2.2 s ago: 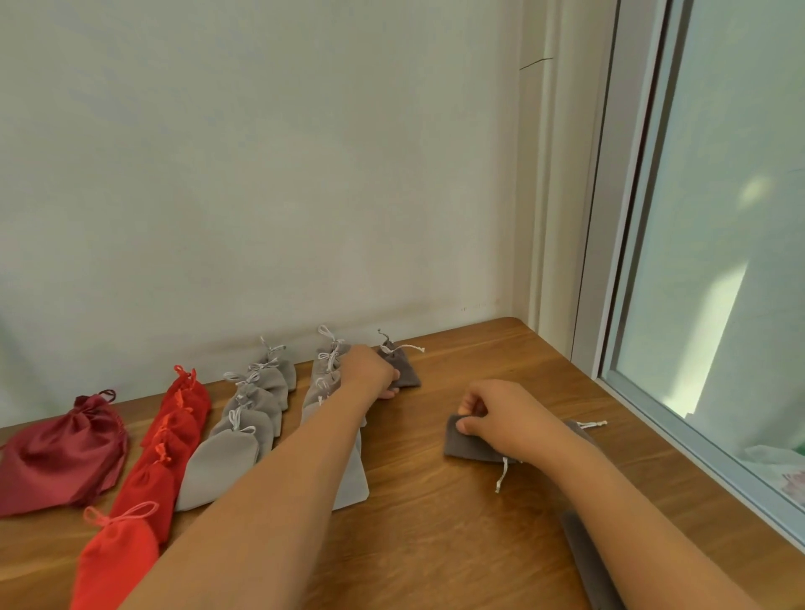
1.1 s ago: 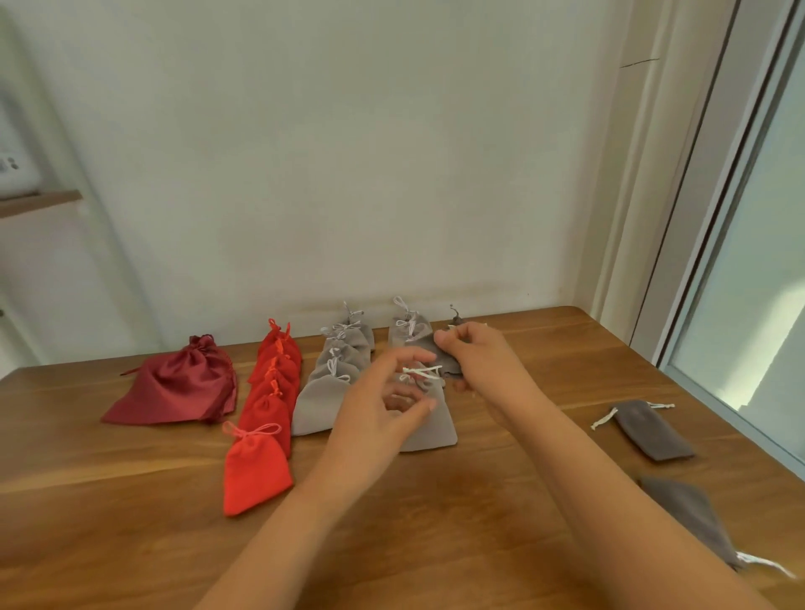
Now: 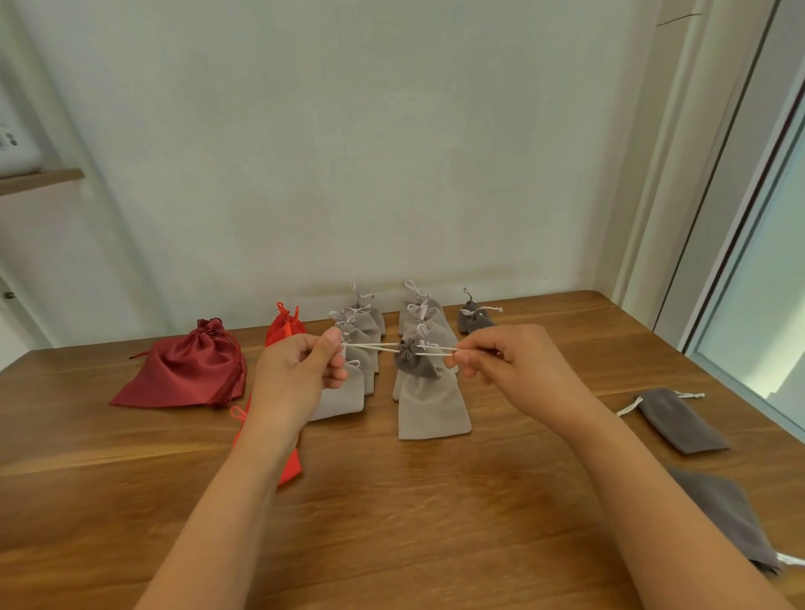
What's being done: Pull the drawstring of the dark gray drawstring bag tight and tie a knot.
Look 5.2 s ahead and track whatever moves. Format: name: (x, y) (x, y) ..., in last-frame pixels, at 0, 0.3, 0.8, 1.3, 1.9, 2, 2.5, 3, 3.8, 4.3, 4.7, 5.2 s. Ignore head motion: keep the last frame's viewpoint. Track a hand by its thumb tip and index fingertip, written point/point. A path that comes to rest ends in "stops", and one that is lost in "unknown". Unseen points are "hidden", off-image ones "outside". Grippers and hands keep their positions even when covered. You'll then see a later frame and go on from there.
dark gray drawstring bag: (415, 360) (381, 369) (430, 437) (461, 435) (443, 392) (439, 391) (423, 407) (434, 381) (454, 401) (452, 374) (437, 392) (415, 370)
left hand: (334, 329)/(343, 354) (337, 317)/(344, 346) (410, 389)/(421, 392) (424, 381)/(429, 392) (402, 380)/(400, 368) (397, 377)/(399, 367) (390, 360)/(391, 352) (419, 368)/(429, 368) (437, 386)/(450, 396) (414, 368)/(428, 384) (414, 379)/(418, 383) (395, 364)/(401, 353)
right hand: (457, 353)/(449, 366) (433, 372)/(419, 384) (411, 368)/(422, 395) (405, 378)/(414, 374) (406, 392)/(398, 375) (402, 393)/(398, 375) (399, 369)/(409, 396) (450, 336)/(430, 350) (417, 365)/(408, 362) (417, 378)/(408, 362) (421, 362)/(422, 363) (414, 359)/(406, 358)

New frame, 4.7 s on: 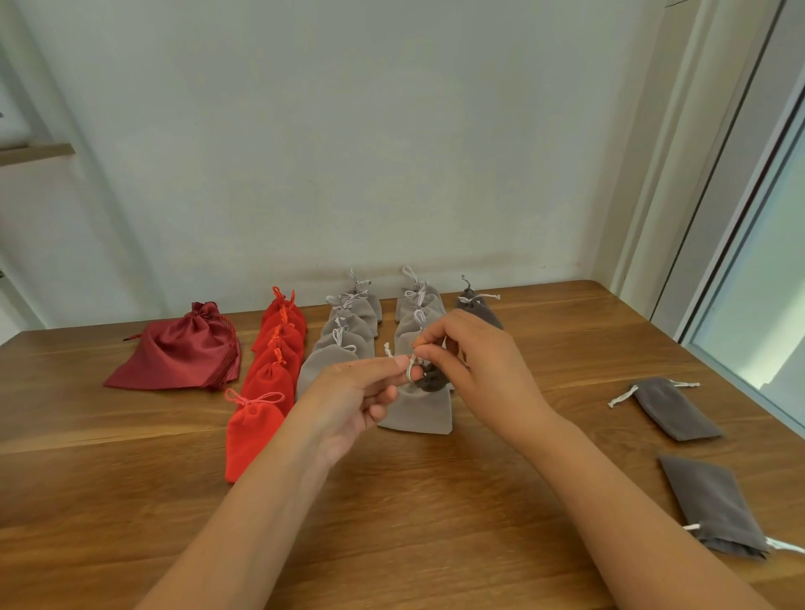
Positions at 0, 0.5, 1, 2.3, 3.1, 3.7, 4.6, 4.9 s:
dark gray drawstring bag: (433, 376) (393, 353) (420, 350) (426, 375) (494, 335) (483, 308) (494, 321) (494, 321)
dark gray drawstring bag: (675, 410) (675, 410) (675, 410) (675, 410) (675, 410) (675, 410) (675, 410) (686, 425)
light gray drawstring bag: (420, 405) (420, 405) (420, 405) (420, 405) (425, 400) (436, 385) (425, 414) (425, 414)
left hand: (411, 362)/(414, 366) (391, 346)/(398, 336) (409, 359)/(397, 345) (426, 359)/(423, 356) (437, 413)/(433, 344) (458, 398)/(433, 339) (504, 436)/(495, 416) (524, 459)/(520, 441)
right hand: (418, 345)/(419, 347) (410, 342)/(402, 341) (413, 357)/(408, 337) (452, 343)/(476, 328) (505, 328)/(496, 316) (504, 308)/(495, 299) (600, 352)/(605, 340) (644, 418)/(655, 387)

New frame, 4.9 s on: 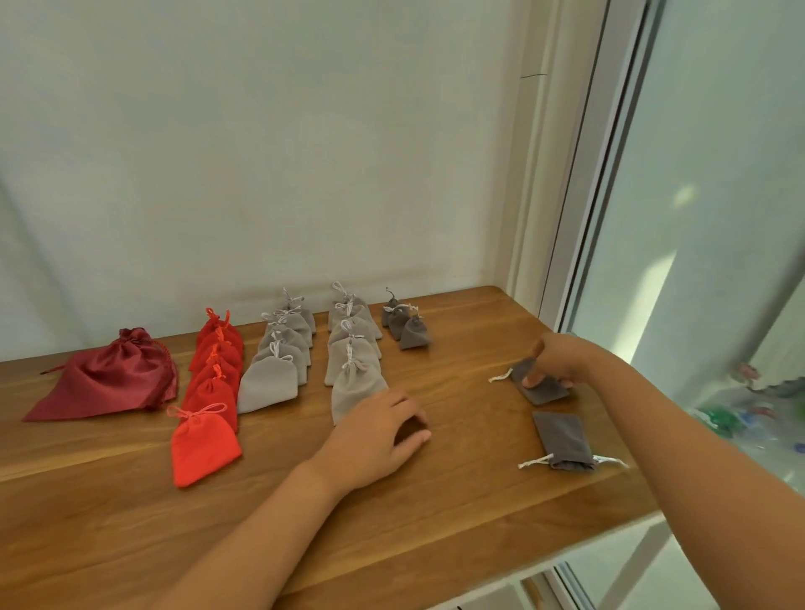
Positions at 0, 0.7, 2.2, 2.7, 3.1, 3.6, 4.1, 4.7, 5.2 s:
dark gray drawstring bag: (541, 385) (365, 357) (353, 422) (355, 384) (346, 362) (358, 365) (358, 372) stops
left hand: (434, 428)/(432, 416) (338, 342)/(357, 342) (345, 369)/(369, 378) (340, 354)/(356, 367) (326, 346)/(341, 349) (335, 358)/(340, 356) (336, 362)/(336, 356) (337, 351)/(331, 353) (345, 352)/(344, 355)
right hand: (525, 388)/(534, 365) (356, 353)/(360, 345) (345, 363)/(339, 355) (346, 355)/(339, 343) (342, 369)/(336, 338) (353, 369)/(348, 355) (350, 377)/(335, 368) (343, 343)/(332, 344) (353, 329)/(335, 336)

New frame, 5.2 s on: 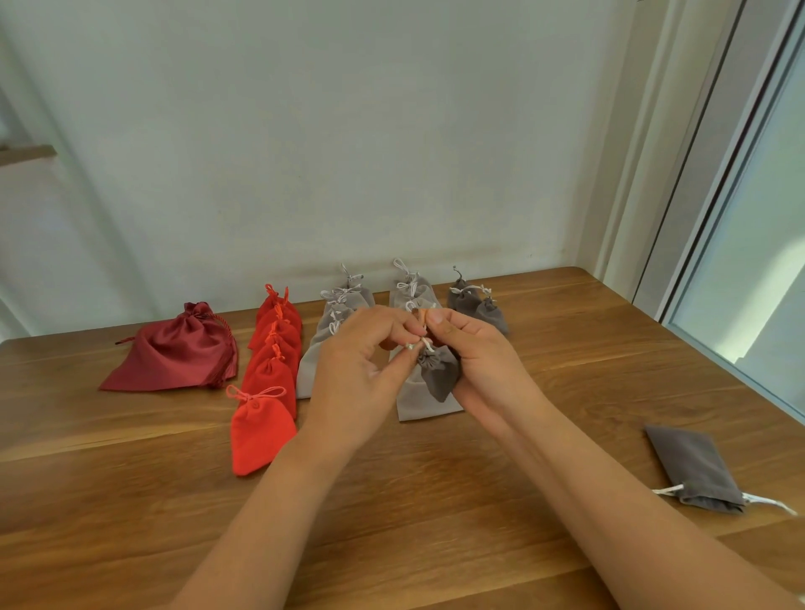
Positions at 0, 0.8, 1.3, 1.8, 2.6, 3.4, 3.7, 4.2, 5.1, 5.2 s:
dark gray drawstring bag: (440, 372) (431, 345) (417, 313) (437, 374) (409, 377) (422, 356) (443, 373) (443, 372) (421, 326) (417, 322)
left hand: (420, 340)/(419, 344) (426, 321)/(421, 329) (408, 322)/(415, 340) (429, 346)/(444, 352) (423, 351)/(415, 351) (414, 349)/(398, 334) (403, 350)/(376, 352) (406, 337)/(422, 326) (429, 349)/(437, 360) (427, 349)/(441, 359)
right hand: (428, 313)/(406, 320) (458, 289)/(450, 293) (452, 298)/(444, 306) (424, 331)/(413, 313) (422, 324)/(417, 329) (429, 328)/(411, 320) (409, 369)/(413, 346) (426, 328)/(415, 342) (452, 339)/(480, 328) (452, 335)/(477, 329)

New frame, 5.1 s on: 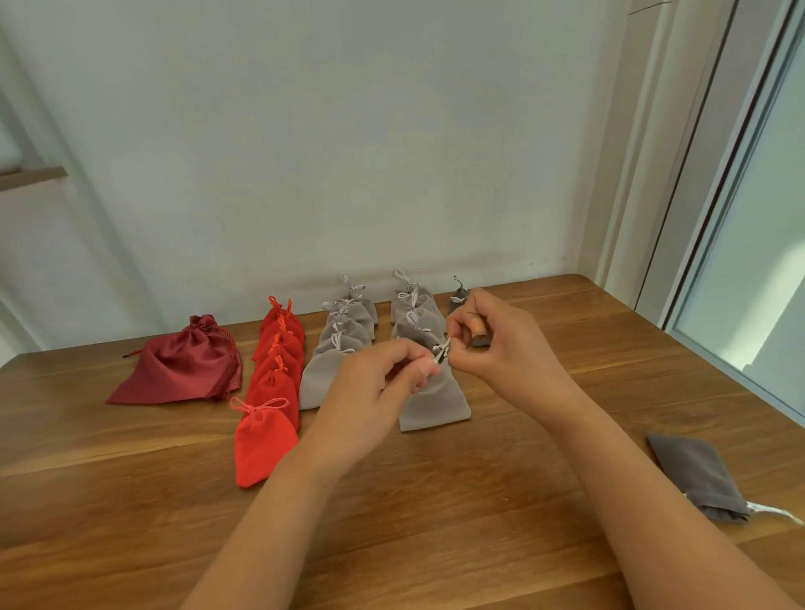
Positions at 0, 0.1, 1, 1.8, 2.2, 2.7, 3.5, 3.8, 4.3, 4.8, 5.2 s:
dark gray drawstring bag: (419, 337) (415, 333) (536, 390) (502, 349) (507, 352) (506, 353) hidden hidden hidden hidden hidden
dark gray drawstring bag: (699, 477) (699, 477) (699, 477) (706, 473) (712, 478) (677, 446) (495, 323) (403, 342) (391, 343) (391, 321) (377, 316)
left hand: (427, 360)/(435, 371) (425, 360)/(439, 370) (518, 373)/(513, 377) (487, 346)/(476, 343) (473, 347)/(477, 352) (467, 330)/(476, 345) (467, 334)/(474, 325) (369, 324)/(381, 337) (363, 318)/(375, 316) (338, 323)/(353, 332) (340, 321)/(357, 335)
right hand: (450, 349)/(476, 338) (450, 345)/(474, 339) (588, 385)/(582, 369) (663, 456)/(628, 412) (668, 455)/(644, 432) (643, 417)/(629, 414) (508, 323)/(497, 319) (422, 325)/(408, 326) (413, 297)/(394, 298) (445, 305)/(432, 301) (414, 319)/(401, 325)

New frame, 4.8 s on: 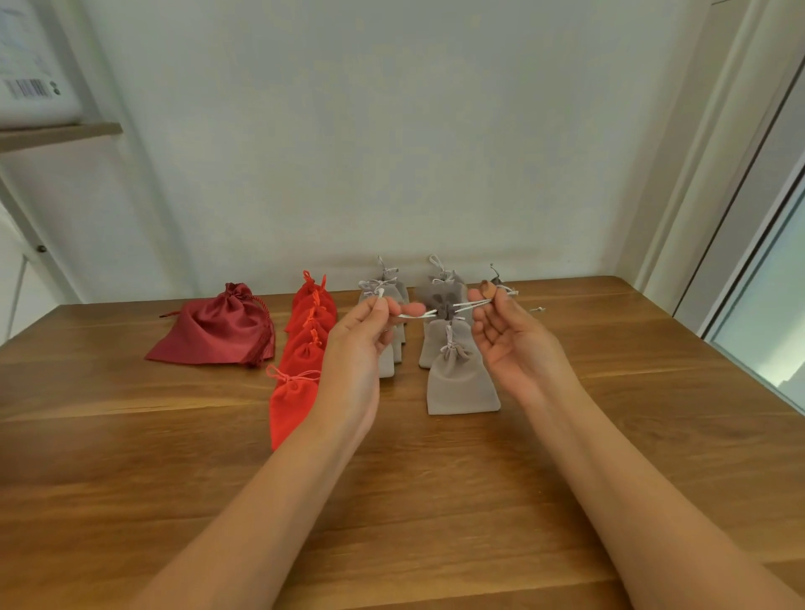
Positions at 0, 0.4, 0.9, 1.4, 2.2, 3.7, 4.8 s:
dark gray drawstring bag: (444, 303) (436, 296) (423, 297) (417, 356) (435, 402) (451, 371) (426, 382)
left hand: (386, 301)/(404, 311) (391, 300)/(409, 315) (369, 288)/(387, 297) (372, 291)/(387, 306) (435, 344)/(442, 361) (431, 357)/(429, 351) (414, 333)/(419, 327)
right hand: (492, 294)/(479, 288) (464, 304)/(450, 309) (441, 314)/(435, 310) (453, 294)/(456, 313) (425, 329)/(416, 334) (436, 367)/(428, 364) (428, 343)/(416, 342)

